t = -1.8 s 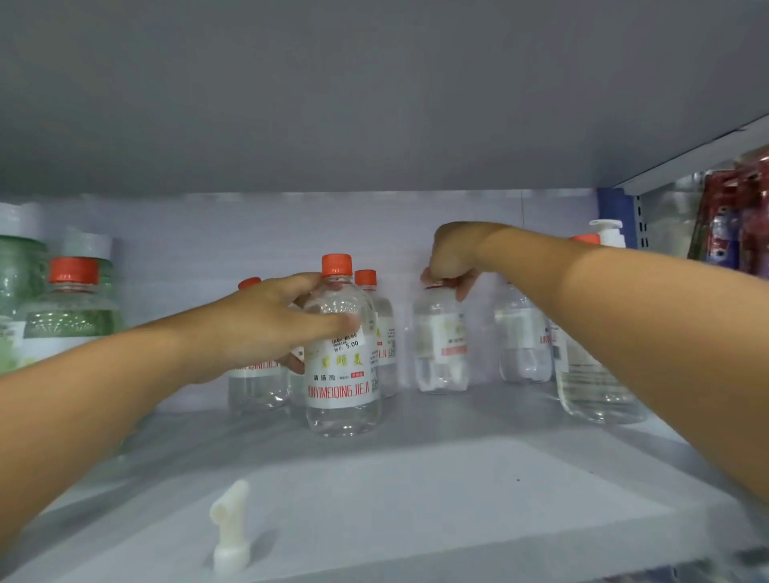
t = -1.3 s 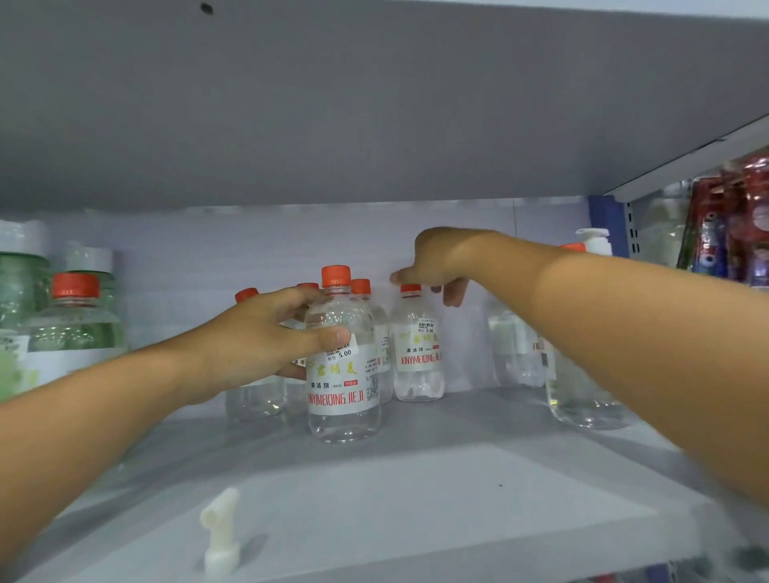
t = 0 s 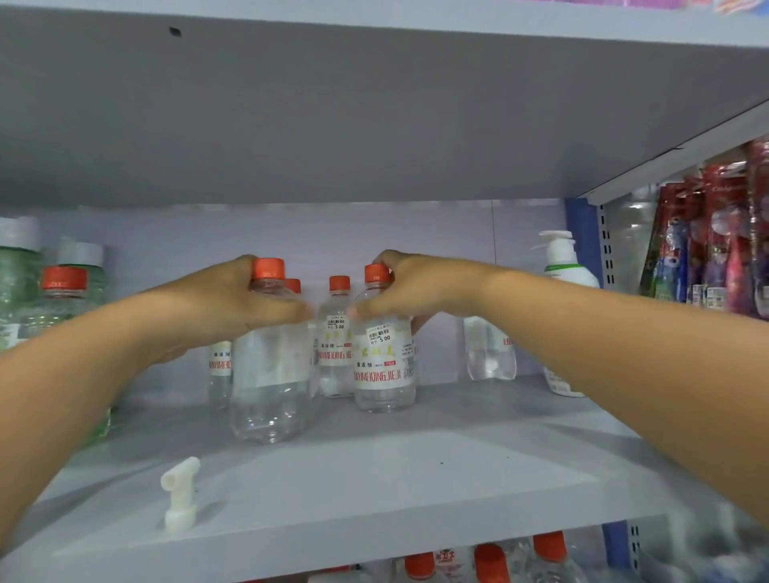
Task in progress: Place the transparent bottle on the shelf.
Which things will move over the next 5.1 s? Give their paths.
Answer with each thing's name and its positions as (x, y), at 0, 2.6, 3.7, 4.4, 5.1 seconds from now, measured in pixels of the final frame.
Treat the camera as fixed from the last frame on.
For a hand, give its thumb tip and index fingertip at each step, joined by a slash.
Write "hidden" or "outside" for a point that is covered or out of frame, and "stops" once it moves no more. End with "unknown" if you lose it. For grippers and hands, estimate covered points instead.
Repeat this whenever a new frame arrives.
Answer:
clear bottle with red cap: (383, 345) (383, 347) (499, 336) (486, 332) (486, 331)
clear bottle with red cap: (338, 339) (338, 339) (399, 336) (393, 337) (390, 338)
clear bottle with red cap: (490, 337) (442, 335) stops
clear bottle with red cap: (270, 355) (253, 364) stops
left hand: (333, 311)/(292, 297) (406, 363)/(415, 337) (397, 293)/(386, 283) (406, 313)/(389, 280) (403, 315)/(384, 280)
right hand: (347, 312)/(371, 289) (420, 284)/(436, 297) (468, 282)/(495, 283) (463, 277)/(473, 279) (462, 305)/(471, 271)

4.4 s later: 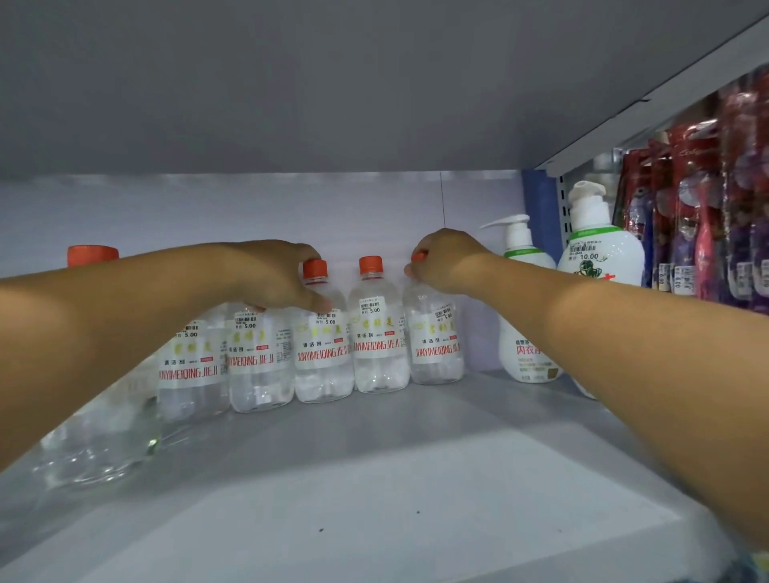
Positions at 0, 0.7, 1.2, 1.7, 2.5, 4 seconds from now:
clear bottle with red cap: (435, 325) (432, 325) (423, 312) stops
clear bottle with red cap: (99, 391) (99, 391) (99, 391) (99, 391) (99, 391) (117, 364)
clear bottle with red cap: hidden hidden hidden hidden outside (53, 368)
left hand: (336, 305)/(320, 267) (336, 308)/(319, 267) (329, 308)/(321, 269) (277, 218)/(268, 213) outside (54, 349)/(65, 307)
right hand: (407, 262)/(421, 264) (405, 295)/(417, 255) (356, 289)/(371, 275) (323, 255)/(335, 228) (63, 199)/(125, 227) (98, 320)/(114, 263)

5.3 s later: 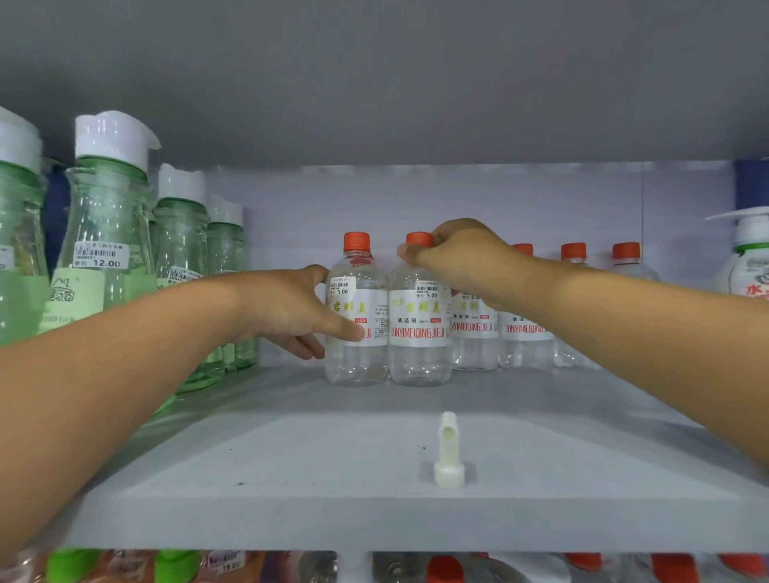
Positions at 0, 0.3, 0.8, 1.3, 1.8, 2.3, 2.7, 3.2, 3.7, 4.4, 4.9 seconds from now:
left hand: (363, 338)/(348, 290) (365, 340)/(346, 306) (368, 341)/(351, 303) (369, 339)/(360, 320) (404, 404)/(366, 383) outside outside/(431, 578) outside outside outside unknown
right hand: (400, 244)/(421, 261) (406, 300)/(425, 289) (408, 313)/(426, 286) (409, 333)/(416, 315) (539, 426)/(542, 336) outside outside outside outside/(673, 568) outside unknown

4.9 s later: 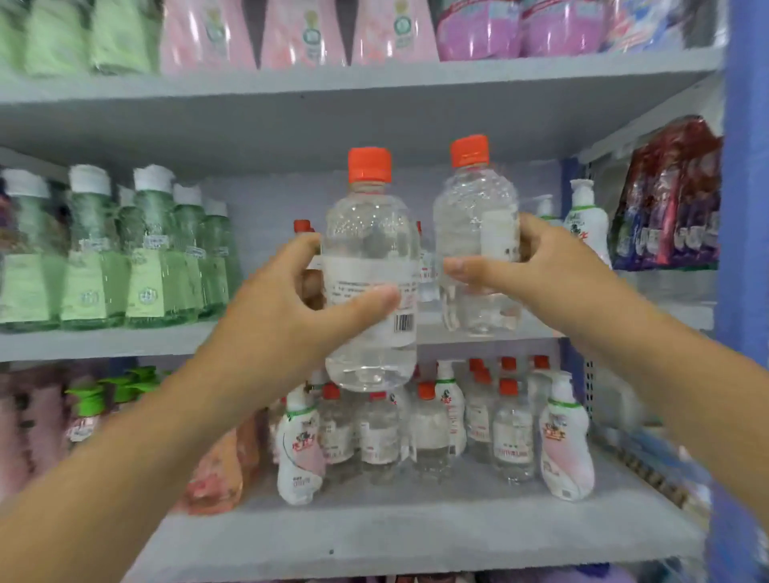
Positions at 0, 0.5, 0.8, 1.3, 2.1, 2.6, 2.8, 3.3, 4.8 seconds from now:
clear bottle with red cap: (370, 279) (378, 266) (387, 267) (382, 268) (381, 269) (381, 269) (382, 269) (382, 269) (387, 262)
clear bottle with red cap: (477, 244) (443, 265) (432, 266) (418, 266) stops
left hand: (396, 292)/(369, 254) (401, 267)/(373, 261) (411, 275)/(375, 227) (400, 274)/(375, 210) (395, 226)/(381, 232) (389, 221)/(384, 225) (393, 222)/(381, 225) (393, 222)/(378, 223) (307, 256)/(289, 247)
right hand: (445, 262)/(466, 234) (415, 272)/(463, 235) (408, 275)/(456, 236) (398, 276)/(437, 249) (409, 219)/(413, 226) (407, 222)/(411, 231) (407, 220)/(412, 229) (408, 221)/(412, 228) (413, 240)/(429, 240)

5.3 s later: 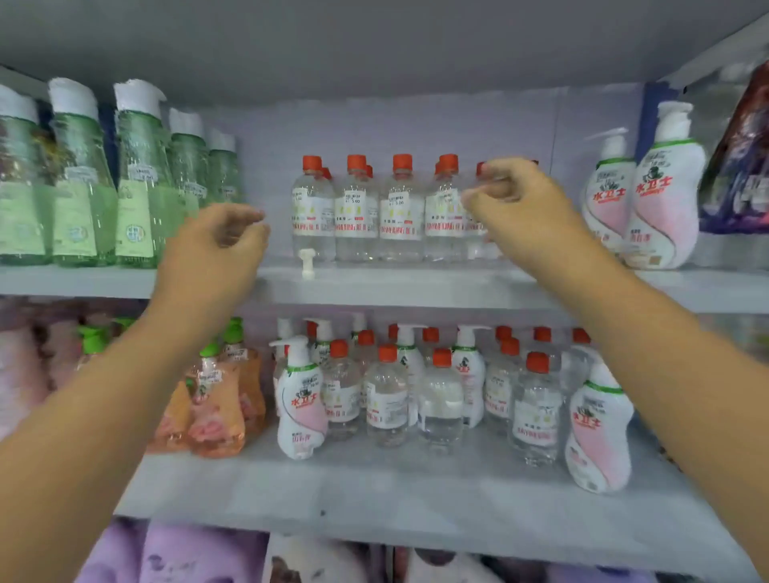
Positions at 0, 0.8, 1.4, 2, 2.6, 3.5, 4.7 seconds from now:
clear bottle with red cap: (387, 399) (390, 396) (372, 428) (450, 340) (487, 204) (486, 214) (491, 218)
clear bottle with red cap: (441, 403) (440, 401) (486, 436) (626, 335) (597, 201) (552, 216) (541, 217)
left hand: (261, 226)/(267, 216) (405, 397)/(373, 365) (398, 446)/(366, 397) (564, 393)/(475, 290) (542, 186)/(485, 182) (515, 182)/(497, 138) (503, 157)/(500, 164)
right hand: (463, 189)/(478, 164) (412, 405)/(448, 381) (467, 453)/(497, 410) (678, 379)/(646, 289) (607, 160)/(621, 159) (541, 216)/(564, 177) (539, 163)/(535, 167)

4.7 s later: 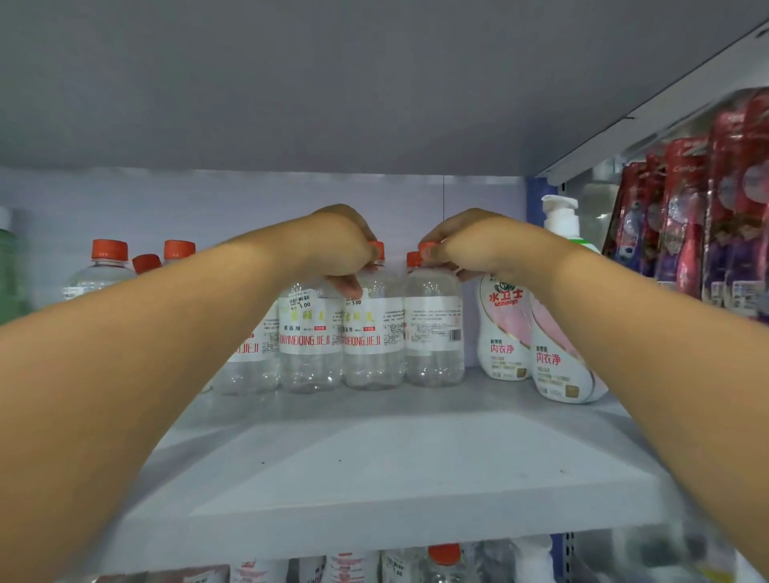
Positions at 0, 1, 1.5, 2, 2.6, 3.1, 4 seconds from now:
clear bottle with red cap: (102, 301) (102, 301) (102, 301) (102, 301) (102, 301) (103, 324) (109, 321)
left hand: (380, 247)/(379, 255) (381, 245)/(380, 256) (383, 250)/(375, 253) (384, 255)/(371, 252) (204, 219)/(198, 218) (138, 277)/(108, 247) (114, 316)/(90, 276)
right hand: (423, 256)/(421, 259) (412, 246)/(431, 262) (418, 244)/(422, 260) (418, 249)/(427, 252) (378, 213)/(389, 210) (359, 248)/(369, 252) (417, 304)/(443, 276)

